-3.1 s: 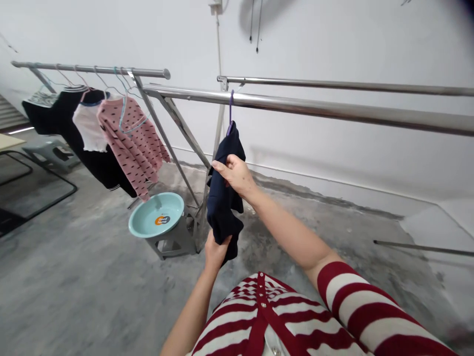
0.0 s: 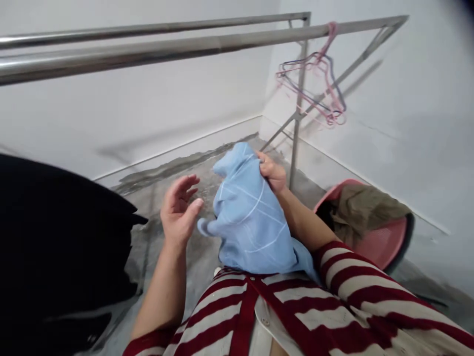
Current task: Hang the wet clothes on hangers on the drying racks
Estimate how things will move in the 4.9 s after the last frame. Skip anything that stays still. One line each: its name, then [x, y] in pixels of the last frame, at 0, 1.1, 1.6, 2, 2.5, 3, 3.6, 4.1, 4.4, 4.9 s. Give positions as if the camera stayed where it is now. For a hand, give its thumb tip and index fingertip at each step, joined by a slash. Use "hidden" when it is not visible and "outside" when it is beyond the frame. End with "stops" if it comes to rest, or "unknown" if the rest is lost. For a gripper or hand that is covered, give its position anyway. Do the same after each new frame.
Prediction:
light blue checked shirt: [250, 218] [182, 210] [218, 212] [220, 210] [227, 222] [226, 233] [231, 242] [223, 246] [220, 250] [211, 247]
pink hanger: [307, 89] [307, 89] [307, 89] [307, 89] [307, 89] [307, 89] [307, 89] [311, 83] [310, 87] [298, 155]
left hand: [204, 198]/[190, 176] [135, 179]/[139, 162] [177, 227]/[179, 217] [179, 204]/[178, 205] [186, 221]/[186, 217] [185, 229]/[185, 226] [211, 241]/[216, 233] [203, 248]/[206, 237] [197, 253]/[200, 242] [183, 231]/[182, 222]
right hand: [241, 166]/[229, 159] [215, 203]/[212, 202] [243, 166]/[239, 163] [248, 164]/[246, 164] [256, 201]/[256, 203] [265, 203]/[266, 203] [321, 137]/[325, 127] [313, 116]/[323, 101] [310, 105]/[305, 110] [291, 166]/[294, 160]

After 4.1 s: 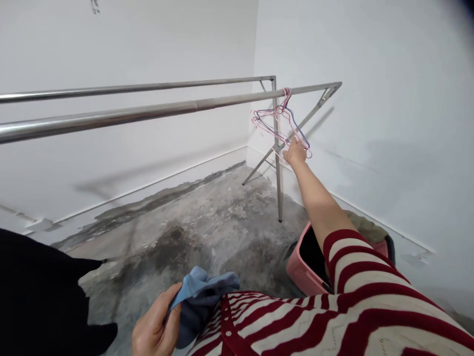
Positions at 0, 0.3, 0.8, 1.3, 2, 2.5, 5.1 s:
light blue checked shirt: [200, 299] [197, 304] [187, 300] [178, 271] [183, 252] [191, 253] [174, 289]
pink hanger: [278, 129] [277, 132] [273, 190] [238, 258] [218, 257] [227, 262] [194, 266]
left hand: [176, 303]/[181, 288] [169, 312]/[174, 296] [155, 283]/[156, 271] [168, 224]/[163, 218] [186, 267]/[187, 259] [216, 261]/[215, 258] [119, 297]/[126, 288]
right hand: [285, 153]/[291, 140] [281, 144]/[278, 148] [270, 199]/[272, 193] [256, 247]/[255, 248] [218, 249]/[217, 251] [227, 251]/[226, 252] [224, 230]/[222, 231]

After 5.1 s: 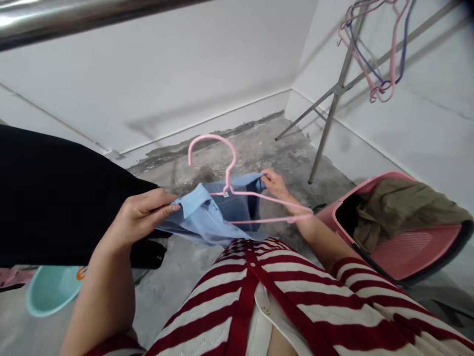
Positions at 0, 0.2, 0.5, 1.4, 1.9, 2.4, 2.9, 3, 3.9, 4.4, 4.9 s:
light blue checked shirt: [216, 215] [223, 204] [228, 193] [244, 192] [235, 204] [231, 201] [240, 201] [242, 200] [253, 202] [234, 204] [233, 195]
pink hanger: [237, 201] [226, 178] [221, 160] [204, 169] [225, 172] [210, 174] [232, 175] [232, 171] [235, 184] [222, 173] [191, 175]
left hand: [178, 210]/[182, 205] [172, 196]/[174, 189] [177, 179]/[179, 172] [163, 186]/[164, 181] [179, 187]/[182, 180] [167, 190]/[169, 185] [182, 186]/[183, 176] [183, 185]/[179, 170] [221, 190]/[223, 187] [211, 181]/[211, 178] [181, 184]/[179, 179]
right hand: [259, 177]/[257, 178] [277, 154]/[275, 156] [276, 151]/[279, 154] [329, 147]/[326, 148] [294, 183]/[288, 167] [313, 176]/[305, 161] [292, 176]/[281, 180] [290, 175]/[281, 180] [288, 176]/[283, 177] [284, 175]/[281, 165] [296, 178]/[304, 154]

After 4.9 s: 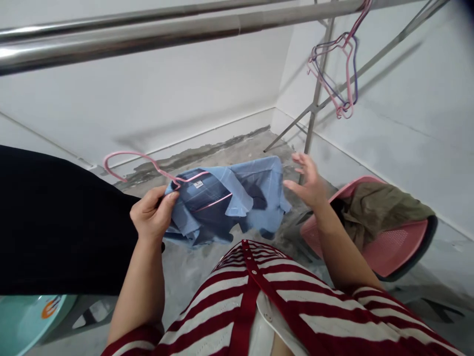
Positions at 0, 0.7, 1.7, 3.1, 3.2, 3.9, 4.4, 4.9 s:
light blue checked shirt: [226, 203] [233, 208] [242, 201] [241, 213] [241, 213] [240, 204] [232, 210] [236, 216]
pink hanger: [185, 185] [209, 190] [227, 180] [258, 187] [258, 184] [238, 184] [228, 186] [212, 196]
left hand: [175, 194]/[173, 189] [197, 196]/[197, 193] [179, 207]/[185, 202] [141, 183]/[159, 190] [137, 184]/[156, 189] [198, 204]/[202, 196] [202, 201]/[200, 200] [187, 204]/[187, 203]
right hand: [282, 184]/[287, 163] [275, 186]/[271, 180] [274, 176]/[270, 179] [278, 192]/[272, 192] [279, 192]/[273, 191] [274, 186]/[268, 185] [274, 187]/[270, 187] [257, 205]/[258, 209]

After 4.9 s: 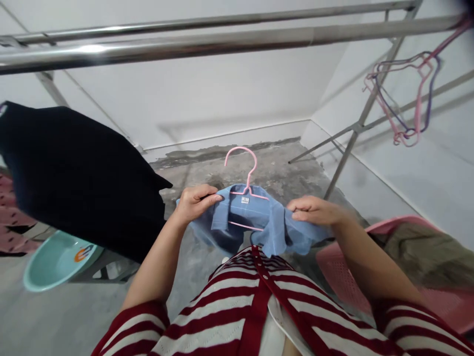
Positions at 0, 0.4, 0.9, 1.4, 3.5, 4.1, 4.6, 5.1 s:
light blue checked shirt: [252, 220] [209, 205] [144, 180] [165, 167] stops
pink hanger: [247, 196] [180, 148] [105, 90] stops
khaki shorts: [430, 252] hidden hidden hidden [432, 256] outside [412, 175] [341, 229]
left hand: [221, 197]/[219, 196] [175, 209]/[176, 203] [165, 251]/[171, 247] [178, 248]/[183, 244] [298, 241]/[289, 239] [295, 237]/[289, 234] [286, 216]/[275, 192] [238, 147]/[241, 126]
right hand: [289, 216]/[289, 220] [217, 183]/[223, 185] [127, 147]/[143, 153] [159, 174]/[163, 164] [430, 237]/[426, 240] outside outside [294, 159]/[283, 157]

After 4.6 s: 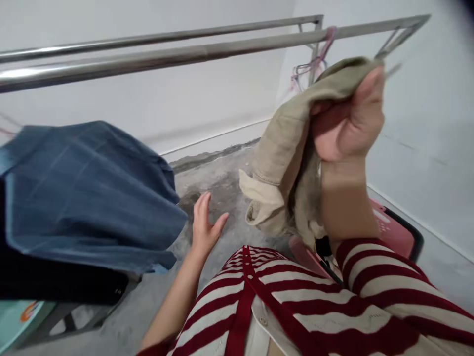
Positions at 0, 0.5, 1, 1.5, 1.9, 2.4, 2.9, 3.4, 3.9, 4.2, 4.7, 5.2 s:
khaki shorts: [293, 163] [206, 214] [184, 221] [183, 215] [190, 213] [196, 213] [209, 209] [232, 225] [225, 233] [220, 238] stops
left hand: [228, 217]/[212, 197] [138, 164]/[133, 144] [158, 164]/[167, 149] [125, 204]/[140, 196] [133, 209]/[150, 202] [158, 198]/[168, 197] [168, 195]/[175, 195] [214, 211]/[217, 207] [209, 219]/[212, 214] [203, 222]/[206, 218] [201, 224]/[203, 220] [199, 224]/[201, 221]
right hand: [376, 70]/[349, 81] [207, 164]/[205, 163] [194, 199]/[194, 189] [220, 178]/[209, 175] [220, 173]/[214, 170] [232, 175]/[230, 174] [243, 167]/[240, 168] [285, 156]/[283, 154] [315, 108]/[317, 104] [319, 100]/[316, 106] [321, 99]/[316, 107] [310, 100]/[319, 94]

